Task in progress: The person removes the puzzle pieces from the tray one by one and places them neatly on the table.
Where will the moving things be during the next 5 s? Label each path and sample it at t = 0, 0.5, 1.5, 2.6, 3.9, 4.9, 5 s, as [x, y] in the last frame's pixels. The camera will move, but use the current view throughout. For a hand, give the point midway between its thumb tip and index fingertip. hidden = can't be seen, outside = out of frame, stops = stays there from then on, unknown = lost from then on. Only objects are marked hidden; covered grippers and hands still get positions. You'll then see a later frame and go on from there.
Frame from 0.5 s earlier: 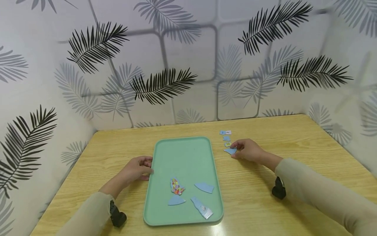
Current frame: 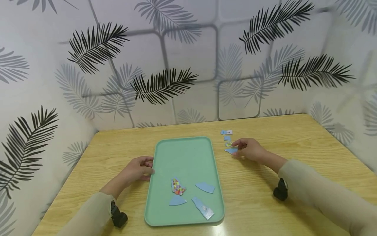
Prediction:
light blue tapered puzzle piece: [206, 187] [206, 187] [206, 187] [206, 187] [206, 187] [217, 173] [219, 171]
right hand: [230, 147] [224, 152] [211, 177] [206, 183] [206, 183] [216, 170] [218, 168]

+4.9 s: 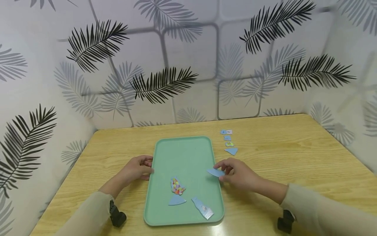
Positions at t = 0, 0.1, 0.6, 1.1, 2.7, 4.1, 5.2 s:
light blue tapered puzzle piece: [217, 173] [219, 171] [229, 164] [234, 161] stops
right hand: [215, 170] [217, 168] [227, 161] [231, 158] [231, 157] [229, 155] [203, 190]

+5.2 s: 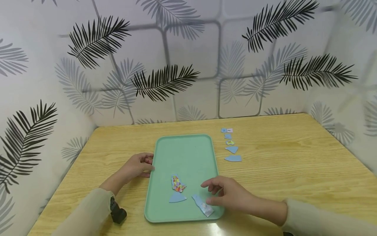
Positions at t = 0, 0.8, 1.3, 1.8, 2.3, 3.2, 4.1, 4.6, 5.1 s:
long blue and white puzzle piece: [203, 205] [202, 204] [202, 204] [201, 202] [204, 195] [219, 175] [236, 168] stops
right hand: [204, 188] [200, 198] [200, 197] [203, 196] [204, 189] [218, 172] [234, 164] stops

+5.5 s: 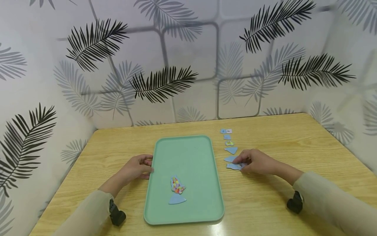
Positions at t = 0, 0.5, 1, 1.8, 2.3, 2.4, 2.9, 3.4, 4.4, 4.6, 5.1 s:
right hand: [234, 163] [234, 163] [234, 163] [217, 166] [201, 168] [198, 169] [184, 175] [178, 177] [178, 181] [179, 180] [181, 176]

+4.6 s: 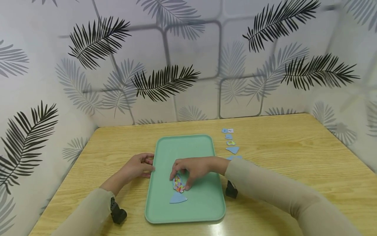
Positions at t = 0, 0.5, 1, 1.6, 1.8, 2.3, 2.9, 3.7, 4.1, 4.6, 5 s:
multicolored cartoon puzzle piece: [178, 184] [180, 179] [187, 175] [205, 173] [212, 171] [227, 170] [238, 172] [244, 176] stops
right hand: [180, 179] [182, 176] [188, 172] [204, 169] [210, 169] [224, 167] [232, 168] [237, 173] stops

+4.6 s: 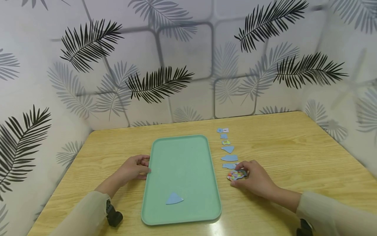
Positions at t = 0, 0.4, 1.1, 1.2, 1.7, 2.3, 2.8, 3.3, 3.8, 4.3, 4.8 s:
right hand: [230, 172] [230, 172] [230, 170] [229, 169] [219, 166] [191, 176] [178, 188] [176, 192] stops

